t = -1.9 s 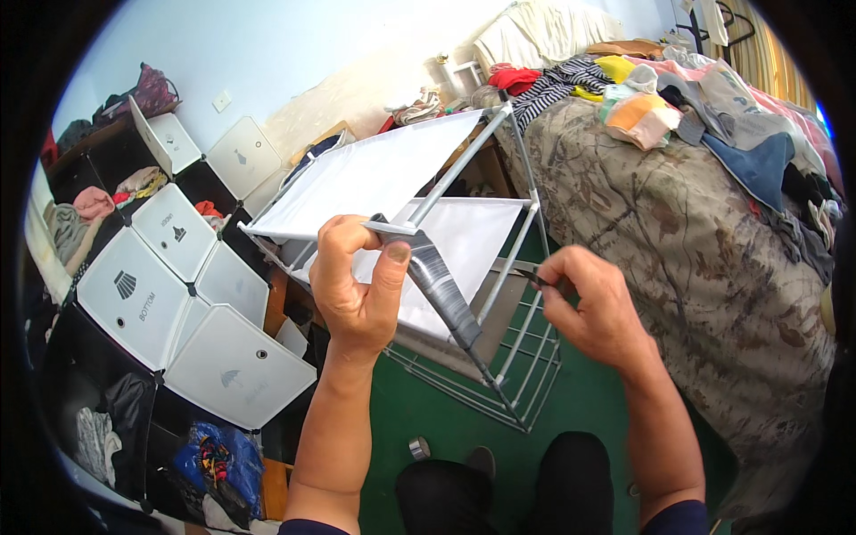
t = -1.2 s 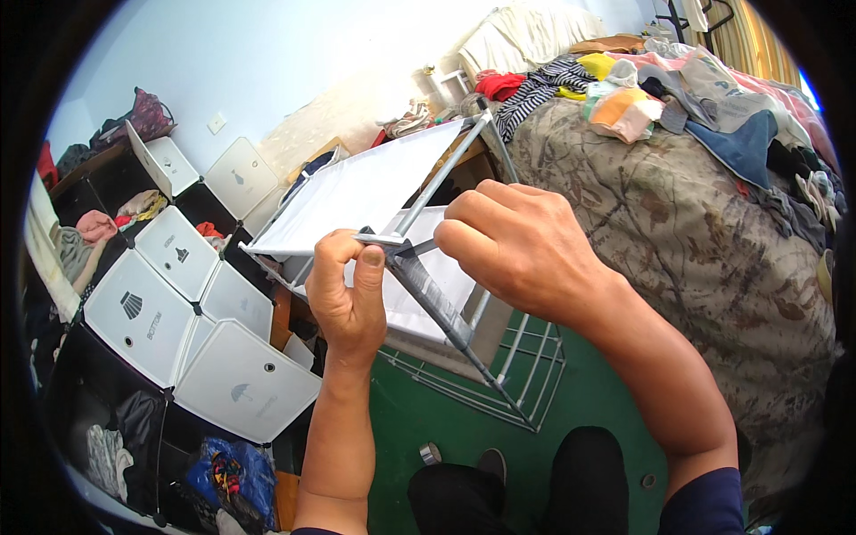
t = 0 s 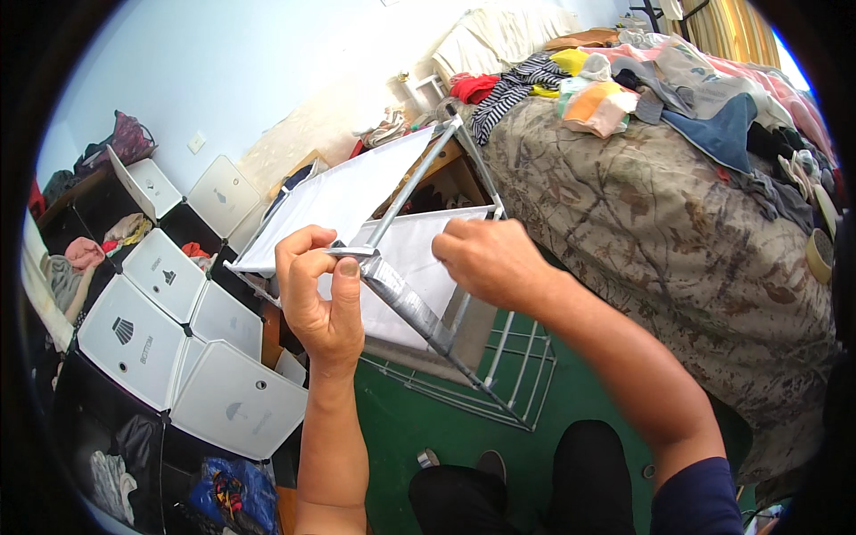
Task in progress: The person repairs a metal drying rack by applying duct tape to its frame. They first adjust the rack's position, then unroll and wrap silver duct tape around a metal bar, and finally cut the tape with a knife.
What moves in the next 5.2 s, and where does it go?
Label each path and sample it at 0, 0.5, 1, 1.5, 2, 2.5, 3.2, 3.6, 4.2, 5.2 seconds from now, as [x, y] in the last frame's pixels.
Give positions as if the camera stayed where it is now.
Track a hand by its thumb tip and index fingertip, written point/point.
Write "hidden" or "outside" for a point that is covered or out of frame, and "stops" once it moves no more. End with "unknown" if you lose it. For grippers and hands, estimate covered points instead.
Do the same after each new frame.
metal drying rack with fabric shelves: [405, 267] [398, 266] [404, 260] [394, 263] [395, 257] [372, 269] [368, 281] [368, 284] [368, 301] [360, 304]
small dark knife: [417, 252] [439, 269] [455, 281] stops
right hand: [456, 260]/[457, 257] [436, 302]/[436, 298] [390, 325]/[384, 285] [380, 316]/[380, 280] [384, 307]/[382, 281] [381, 304]/[381, 279] [382, 303]/[381, 270] [382, 301]/[378, 278] [382, 295]/[374, 277] [391, 291]/[369, 282]

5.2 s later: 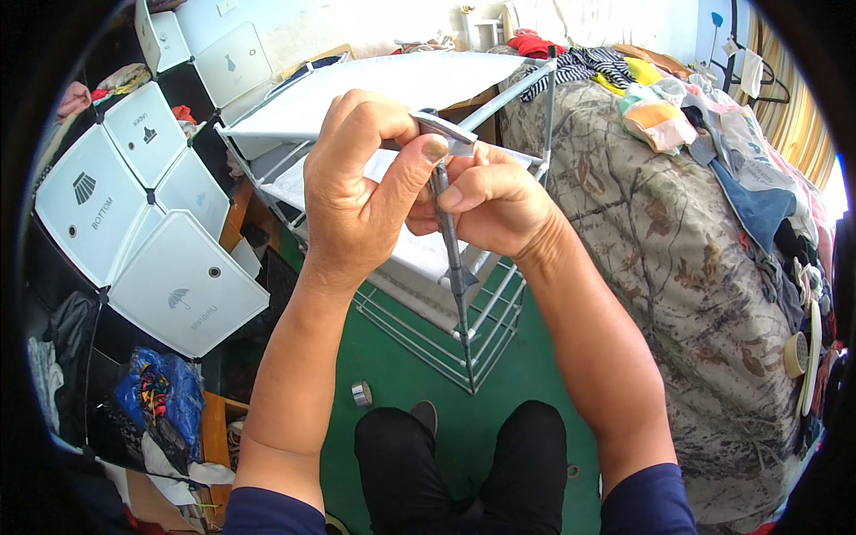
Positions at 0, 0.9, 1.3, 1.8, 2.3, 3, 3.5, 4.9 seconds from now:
metal drying rack with fabric shelves: [408, 201] [420, 202] [409, 195] [408, 191] [399, 195] [403, 186] [392, 183] [389, 160]
left hand: [440, 143]/[417, 143] [443, 162]/[408, 136] [440, 297]/[438, 285] [445, 305]/[446, 277] [455, 310]/[453, 276] [423, 293]/[400, 269] [471, 178]/[477, 207] [475, 236]/[467, 245]
right hand: [453, 199]/[428, 178] [463, 309]/[470, 288] [457, 297]/[470, 273] [461, 287]/[467, 262] [469, 286]/[460, 269] [462, 289]/[456, 276] [466, 292]/[451, 276] [471, 282]/[448, 258]

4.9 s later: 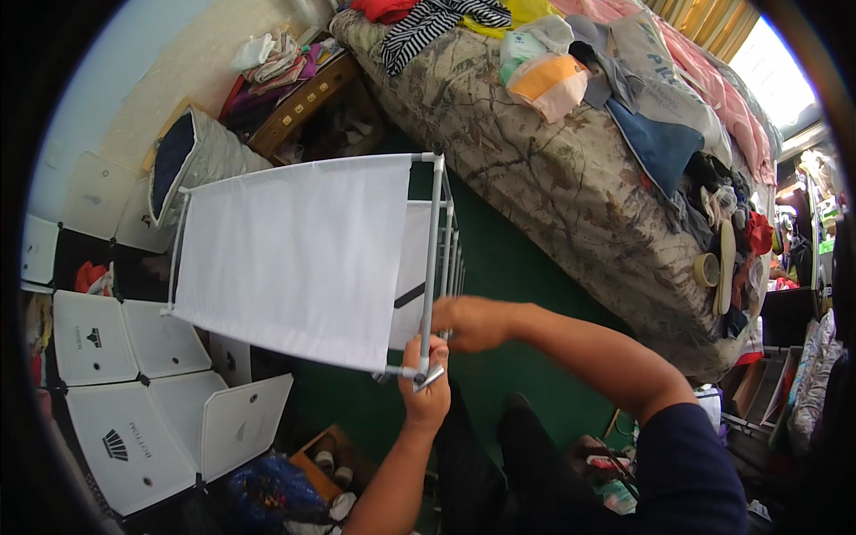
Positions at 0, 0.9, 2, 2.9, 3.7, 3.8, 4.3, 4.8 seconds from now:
metal drying rack with fabric shelves: [328, 265] [319, 258] [341, 255] [344, 255] [349, 257] [350, 257] [348, 255] [345, 252]
small dark knife: [411, 296] hidden [477, 435] [451, 370] [442, 363] [439, 361] [430, 351] [424, 350]
left hand: [443, 346]/[439, 348] [435, 419]/[418, 392] [412, 343]/[412, 339] [404, 352]/[417, 354] [402, 349]/[415, 354] [404, 349]/[415, 354] [404, 349]/[412, 351] [397, 346]/[410, 352]
right hand: [445, 348]/[424, 339] [451, 302]/[452, 300] [476, 452]/[480, 444] [459, 387]/[462, 377] [454, 377]/[457, 367] [453, 377]/[454, 364] [444, 370]/[440, 358] [438, 368]/[435, 356]

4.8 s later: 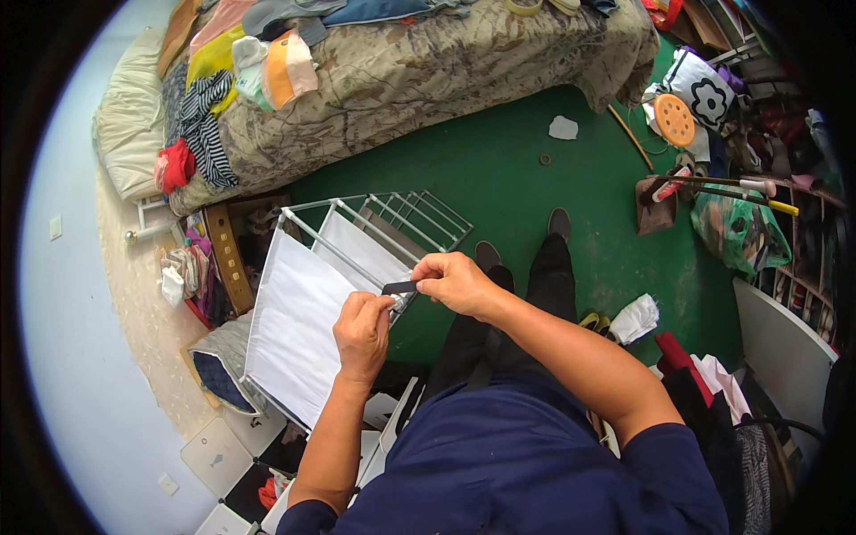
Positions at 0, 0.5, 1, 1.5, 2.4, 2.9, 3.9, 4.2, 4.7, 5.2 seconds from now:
metal drying rack with fabric shelves: [332, 292] [334, 294] [334, 295] [334, 295] [336, 300] [334, 305] [331, 312] stops
left hand: [383, 305]/[388, 301] [388, 308]/[390, 307] [391, 310]/[393, 309] [391, 313]/[393, 311] [392, 322]/[396, 314] [405, 325]/[405, 321] [439, 349]/[425, 313] [446, 351]/[428, 312] [440, 354]/[426, 314] [431, 353]/[417, 317]
right hand: [420, 287]/[415, 282] [412, 291]/[407, 286] [417, 291]/[413, 284] [415, 296]/[408, 291] [416, 320]/[415, 313] [416, 321]/[413, 314] [410, 323]/[415, 310] [413, 318]/[416, 308] [425, 324]/[416, 307] [421, 318]/[415, 310]

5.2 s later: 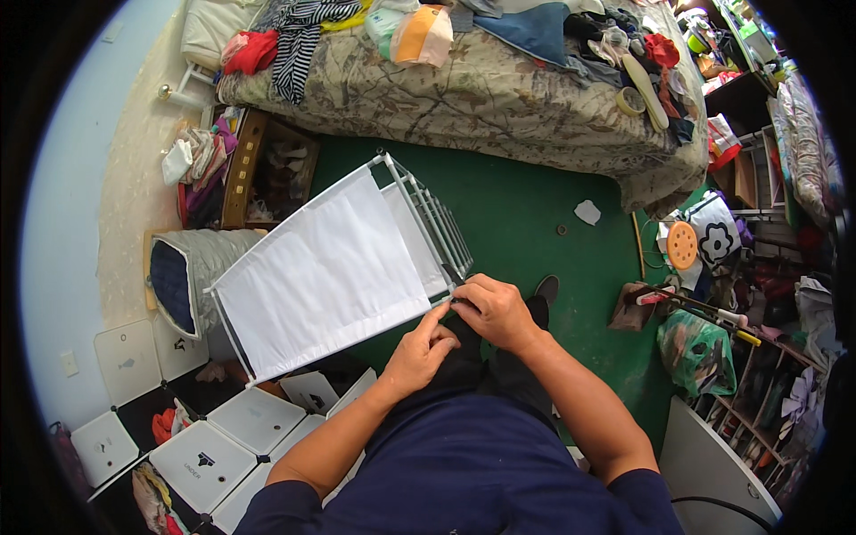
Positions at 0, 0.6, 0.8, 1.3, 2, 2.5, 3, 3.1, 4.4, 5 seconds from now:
metal drying rack with fabric shelves: [342, 265] [345, 268] [340, 269] [342, 268] [333, 263] [327, 264] [337, 280] [343, 283] [357, 214] [346, 222]
small dark knife: [455, 274] [456, 272] [457, 272] [496, 281] [569, 293] [616, 284] [618, 285] [618, 283] [599, 310] [607, 314]
left hand: [450, 341]/[447, 304] [451, 331]/[449, 301] [452, 324]/[452, 300] [478, 301]/[450, 280] [470, 288]/[459, 255] [418, 258]/[398, 246] [429, 286]/[415, 269] [444, 297]/[431, 277] [383, 377]/[389, 371] [426, 367]/[408, 361]
right hand: [459, 305]/[460, 295] [464, 296]/[465, 292] [462, 295]/[465, 292] [496, 304]/[496, 304] [567, 310]/[567, 310] [615, 299]/[612, 298] [621, 300]/[617, 300] [622, 299]/[619, 299] [603, 327]/[601, 321] [611, 331]/[609, 326]

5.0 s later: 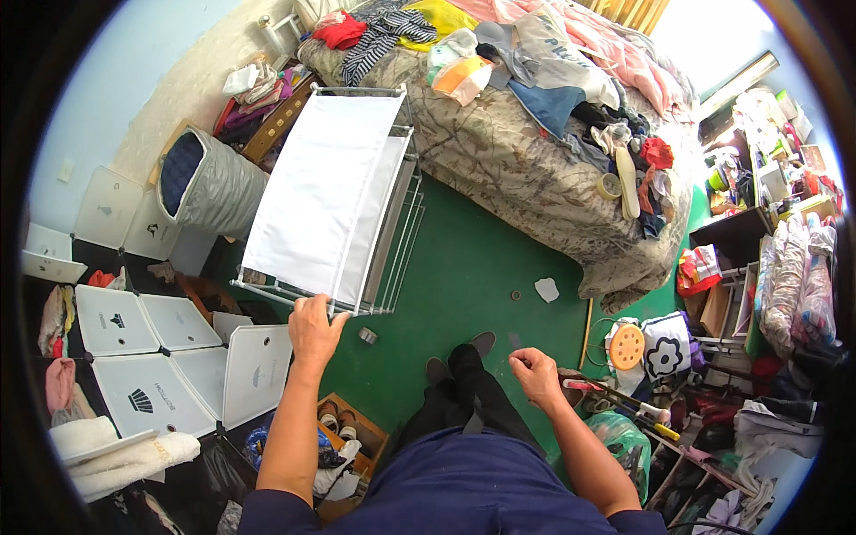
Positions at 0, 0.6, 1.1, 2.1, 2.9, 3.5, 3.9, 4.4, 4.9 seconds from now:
metal drying rack with fabric shelves: [337, 201] [340, 217] [346, 212] [339, 225] [353, 245] stops
small dark knife: [515, 344] [503, 347] [495, 339] [503, 288] [452, 299] [447, 307] [441, 312] [436, 310] hidden
roll of silver duct tape: [368, 336] [368, 336] [368, 336] [368, 336] [368, 336] [372, 335] [371, 336] [391, 332] [390, 315]
left hand: [337, 314]/[325, 302] [274, 335]/[274, 323] [275, 334]/[274, 324] [275, 340]/[269, 329] [272, 368]/[261, 368] [380, 342]/[374, 341] [376, 339]/[360, 339] [383, 335]/[380, 331] [390, 320]/[386, 311]
right hand: [513, 360]/[514, 358] [504, 361]/[505, 359] [495, 358]/[497, 355] [517, 300]/[511, 301] [458, 291]/[456, 292] [429, 308]/[429, 307] [417, 322]/[417, 320] [415, 326]/[410, 320] [402, 316]/[400, 316]

